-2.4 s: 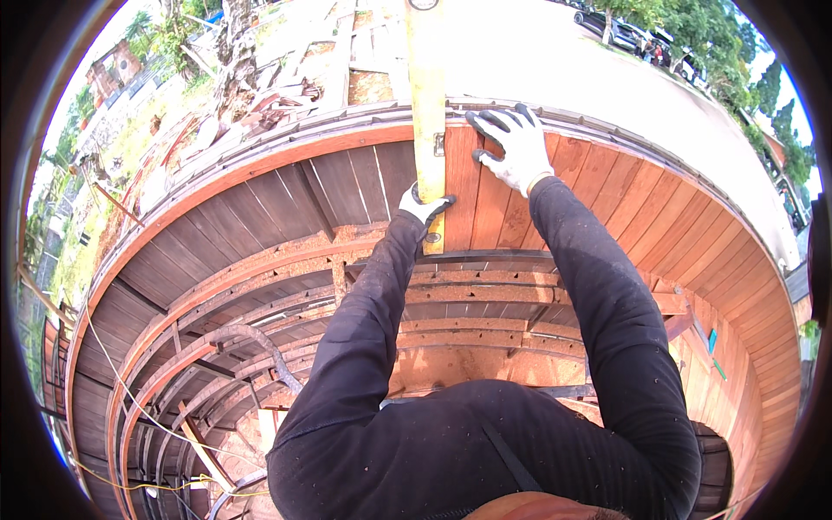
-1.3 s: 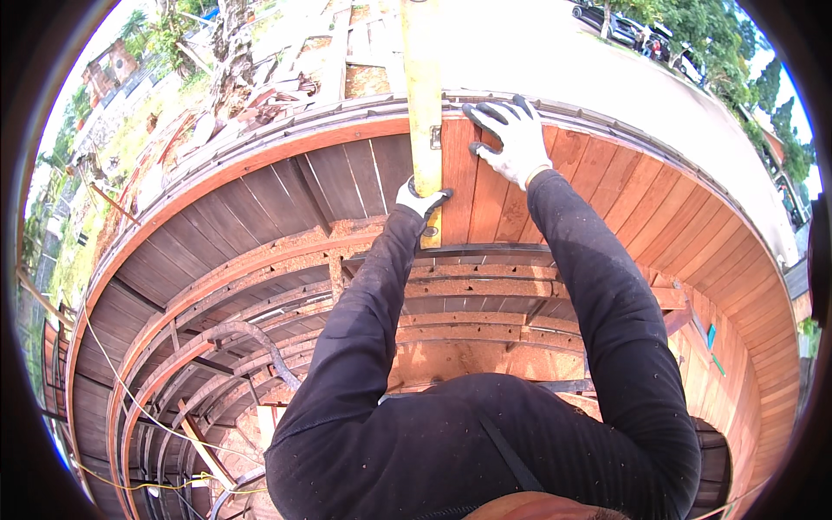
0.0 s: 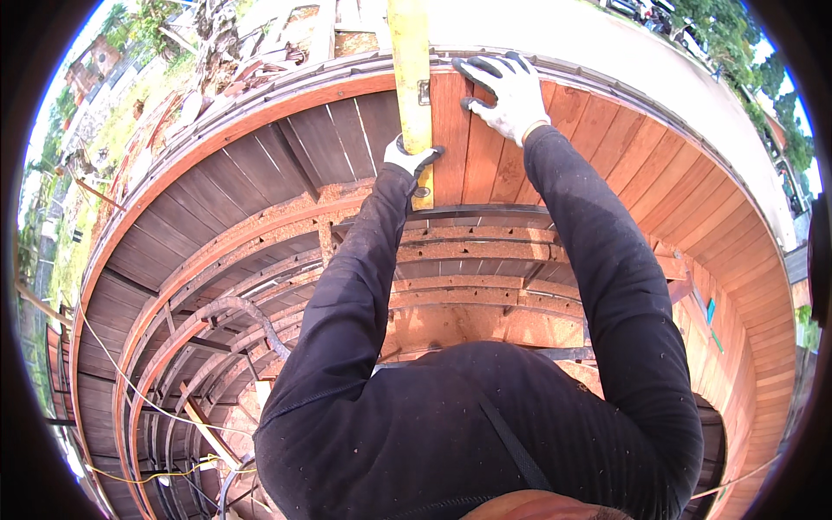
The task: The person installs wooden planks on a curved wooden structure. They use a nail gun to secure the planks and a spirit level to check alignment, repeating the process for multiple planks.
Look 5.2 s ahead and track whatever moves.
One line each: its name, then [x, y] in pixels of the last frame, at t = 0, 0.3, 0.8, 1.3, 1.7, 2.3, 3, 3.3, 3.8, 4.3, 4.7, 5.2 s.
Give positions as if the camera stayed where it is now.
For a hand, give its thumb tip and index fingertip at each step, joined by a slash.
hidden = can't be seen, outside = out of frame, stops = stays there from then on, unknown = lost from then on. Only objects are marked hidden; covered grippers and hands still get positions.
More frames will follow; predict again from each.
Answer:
yellow spirit level: [413, 81] [413, 81] [412, 80] [410, 75] [383, 68] [373, 67] [407, 78] [417, 72] [420, 74] [424, 75] [421, 90] [419, 88]
orange pneumatic nail gun: hidden hidden hidden hidden [670, 345] [661, 342] [654, 239] [506, 141] [482, 131] [477, 150] [467, 245] [464, 240]
left hand: [440, 148]/[428, 136] [440, 148]/[428, 136] [441, 148]/[427, 135] [439, 150]/[425, 136] [423, 147]/[408, 135] [420, 146]/[404, 133] [437, 150]/[426, 138] [443, 149]/[428, 134] unknown
right hand: [468, 97]/[462, 62] [468, 96]/[462, 61] [466, 98]/[460, 61] [472, 94]/[475, 48] [552, 277]/[573, 243] [643, 354]/[667, 350] [601, 272]/[609, 263] [495, 190]/[499, 171] [481, 180]/[490, 142] [480, 192]/[492, 152] [483, 263]/[487, 232] [478, 261]/[482, 230]

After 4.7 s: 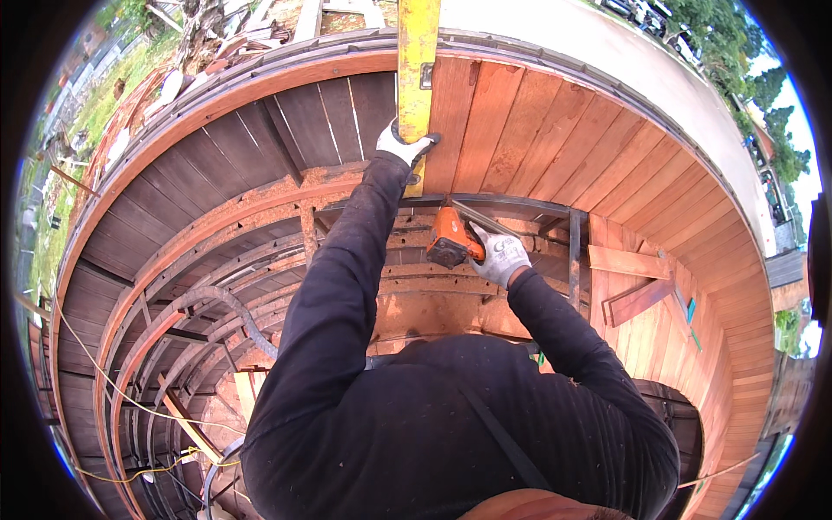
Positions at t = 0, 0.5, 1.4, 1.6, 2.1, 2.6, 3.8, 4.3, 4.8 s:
yellow spirit level: [416, 73] [414, 71] [413, 59] [417, 66] [406, 73] [409, 73] [381, 40] [358, 45] [336, 49]
orange pneumatic nail gun: [459, 237] [454, 231] [455, 231] [455, 230] [455, 234] [450, 233] [534, 241] [690, 333] [648, 345]
left hand: [434, 136]/[419, 120] [434, 138]/[420, 120] [435, 137]/[420, 125] [433, 138]/[420, 124] [433, 136]/[420, 126] [435, 136]/[421, 127] [419, 131]/[404, 119] [406, 122]/[382, 116] [380, 128]/[337, 125]
right hand: [471, 254]/[476, 223] [465, 251]/[470, 219] [464, 250]/[470, 223] [465, 251]/[470, 223] [470, 253]/[473, 224] [464, 255]/[465, 219] [521, 271]/[542, 226] [659, 347]/[667, 332] [639, 356]/[656, 345]

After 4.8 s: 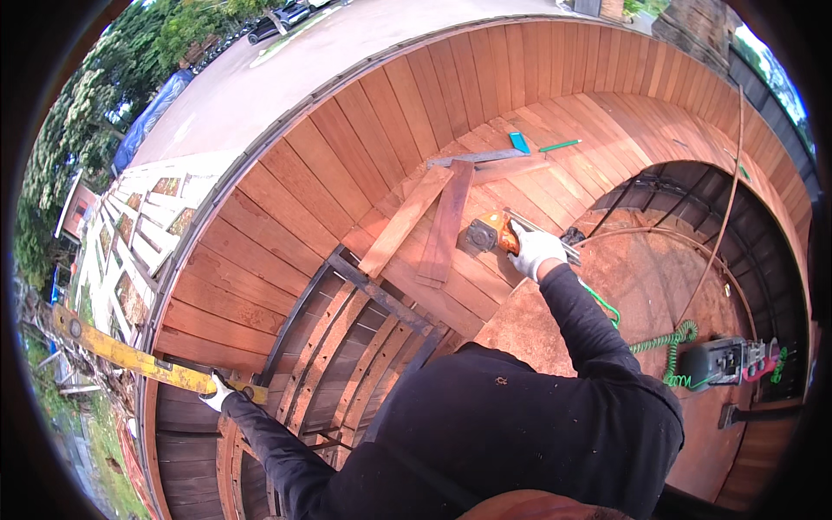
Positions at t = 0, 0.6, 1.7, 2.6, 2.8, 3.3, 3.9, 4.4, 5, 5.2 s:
yellow spirit level: [151, 367] [266, 330] [392, 282] [436, 257] [437, 257] [439, 247] stops
orange pneumatic nail gun: [504, 237] [504, 212] [504, 200] [512, 214] stops
left hand: [210, 371]/[199, 391] [336, 388]/[312, 387] [421, 376]/[393, 364] [423, 371]/[394, 357] [424, 371]/[398, 356] [463, 459]/[483, 414] [475, 449]/[488, 406] [495, 448]/[515, 405] [602, 411]/[631, 362] [653, 379]/[678, 340]
right hand: [509, 255]/[514, 223] [501, 237]/[513, 202] [484, 214]/[494, 188] [441, 232]/[438, 238] [442, 230]/[442, 233] stops

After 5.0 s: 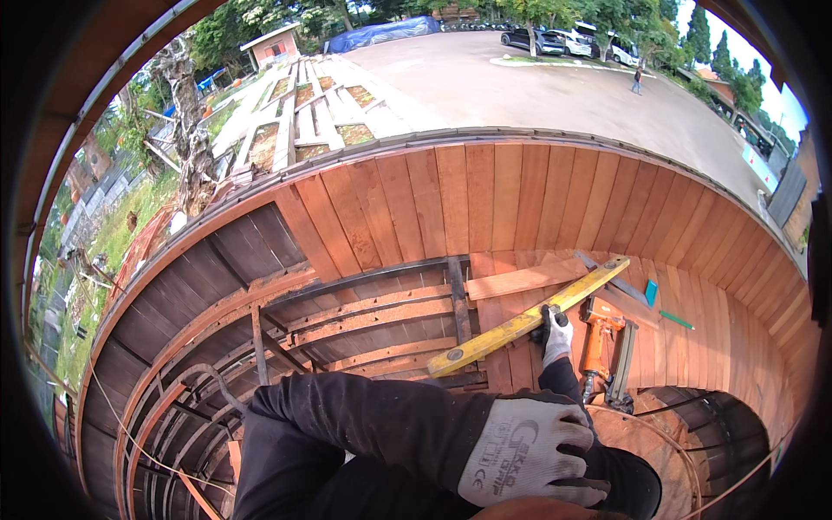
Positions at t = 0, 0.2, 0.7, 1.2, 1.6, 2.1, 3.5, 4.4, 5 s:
yellow spirit level: [533, 317] [534, 317] [535, 315] [536, 315] [532, 318] [535, 317] [536, 326] [534, 320] [552, 305]
left hand: [541, 510]/[592, 491] outside/[630, 513] outside [620, 498]/[631, 488] [599, 463]/[607, 450] [534, 455]/[550, 437] [358, 381]/[351, 378] [377, 384]/[371, 386] [371, 386]/[365, 386]
right hand: [544, 306]/[543, 312] [545, 307]/[546, 313] [546, 305]/[544, 313] [548, 307]/[547, 314] [545, 306]/[544, 313] [547, 307]/[546, 314] [551, 322]/[558, 320] [447, 390]/[436, 362] [464, 369]/[460, 339]

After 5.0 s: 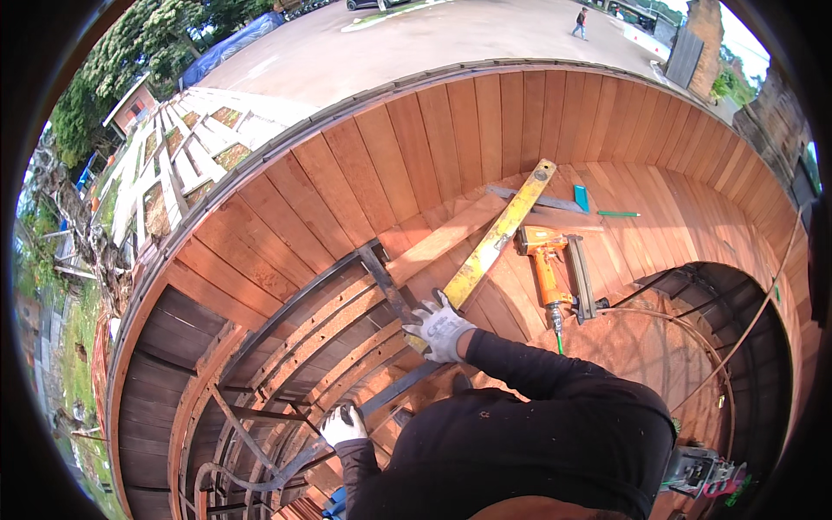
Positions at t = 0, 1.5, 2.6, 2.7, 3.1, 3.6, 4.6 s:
short reddish wooden plank: hidden outside outside outside outside outside [179, 324]
left hand: [352, 408]/[347, 410] [333, 424]/[330, 418] outside outside outside [204, 517]/[199, 518] [226, 308]/[218, 299]
right hand: [426, 355]/[408, 327] [370, 417]/[350, 410] [343, 439]/[323, 423] [343, 442]/[325, 424] [336, 451]/[322, 431] [345, 431]/[334, 408] [367, 393]/[376, 373]

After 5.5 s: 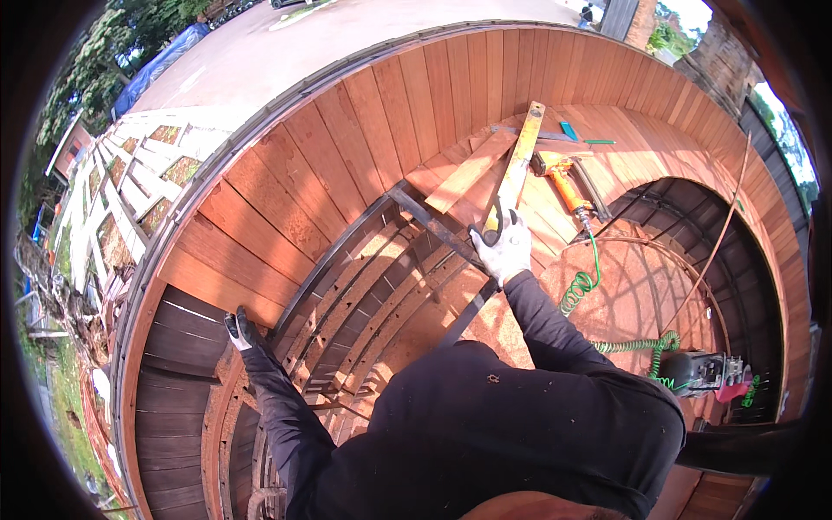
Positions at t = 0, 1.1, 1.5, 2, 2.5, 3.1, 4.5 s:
yellow spirit level: [515, 175] [505, 123] [231, 303] [187, 381] [149, 340] [156, 318] [164, 279]
short reddish wooden plank: [221, 289] [165, 344] stops
left hand: [237, 309]/[234, 306] [286, 344]/[272, 334] [295, 325]/[299, 300] [230, 368]/[230, 365] [192, 340]/[183, 340] [189, 316]/[175, 313] [198, 295]/[182, 291]
right hand: [472, 235]/[500, 203] [474, 240]/[503, 195] [394, 346]/[361, 318] [429, 336]/[421, 307] [434, 332]/[426, 306] stops

